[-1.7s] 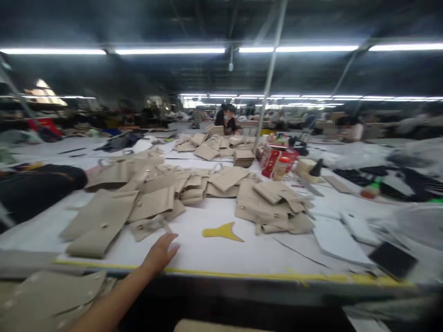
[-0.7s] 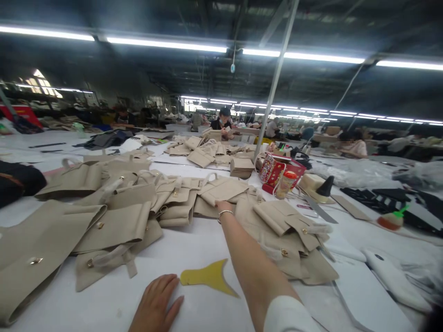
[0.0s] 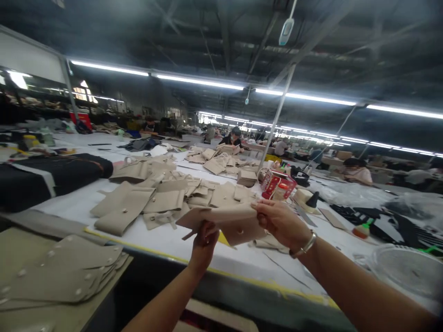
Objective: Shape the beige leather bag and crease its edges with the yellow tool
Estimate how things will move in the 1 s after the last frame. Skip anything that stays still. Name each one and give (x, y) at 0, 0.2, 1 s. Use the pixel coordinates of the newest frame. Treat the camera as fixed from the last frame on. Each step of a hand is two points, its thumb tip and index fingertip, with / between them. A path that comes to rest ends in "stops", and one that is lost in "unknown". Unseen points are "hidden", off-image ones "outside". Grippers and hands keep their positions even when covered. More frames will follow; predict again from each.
beige leather bag body: (225, 223) (218, 245) (212, 316)
right hand: (251, 203)/(255, 208) (252, 233)/(256, 238) (273, 296)/(250, 269)

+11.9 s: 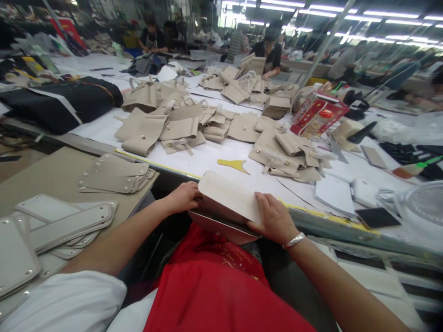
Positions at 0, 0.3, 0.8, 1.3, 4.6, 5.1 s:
cream base panel with divider: (228, 198) (219, 205) (220, 213) (218, 212) (226, 213) (223, 215)
left hand: (202, 201)/(204, 198) (186, 188)/(185, 178) (202, 203)/(197, 190) (196, 204)/(194, 187) (197, 198)/(186, 201) (191, 202)/(185, 208)
right hand: (247, 219)/(254, 193) (242, 221)/(242, 197) (244, 229)/(235, 210) (243, 227)/(234, 209) unknown

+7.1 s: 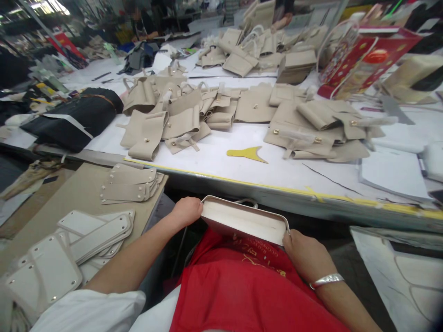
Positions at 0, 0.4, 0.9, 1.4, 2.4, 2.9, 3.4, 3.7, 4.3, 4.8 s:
beige leather bag body: (242, 232) (243, 232) (243, 233) (243, 233) (242, 233) (245, 232) (244, 228) (249, 233) (232, 227) (232, 226)
cream base panel with divider: (244, 221) (243, 221) (243, 222) (244, 222) (244, 222) (246, 222) (244, 219) (251, 224) (230, 217) (231, 217)
left hand: (201, 204)/(198, 209) (204, 205)/(200, 212) (205, 204)/(199, 211) (204, 203)/(199, 209) (205, 204)/(202, 210) (212, 205)/(203, 206) (210, 206)/(203, 206) (233, 219)/(227, 215) (267, 250)/(276, 234) (268, 252)/(274, 234)

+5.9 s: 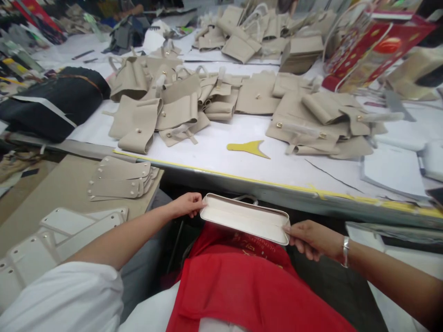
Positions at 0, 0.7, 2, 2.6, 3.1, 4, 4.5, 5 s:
beige leather bag body: (244, 229) (243, 230) (250, 234) (244, 232) (239, 231) (250, 238) (254, 234) (252, 233)
cream base panel with divider: (244, 219) (244, 220) (256, 227) (246, 223) (240, 221) (243, 220) stops
left hand: (210, 205)/(199, 206) (213, 205)/(204, 203) (258, 217)/(263, 216) (233, 209)/(243, 210) (208, 204)/(220, 201) (250, 243)/(253, 241) (253, 240)/(252, 238) (253, 234)/(248, 235)
right hand: (279, 225)/(291, 243) (284, 228)/(295, 239) (277, 216)/(282, 220) (250, 210)/(257, 208) (220, 203)/(227, 199) (278, 253)/(274, 251) (275, 245)/(275, 249) (277, 244)/(286, 237)

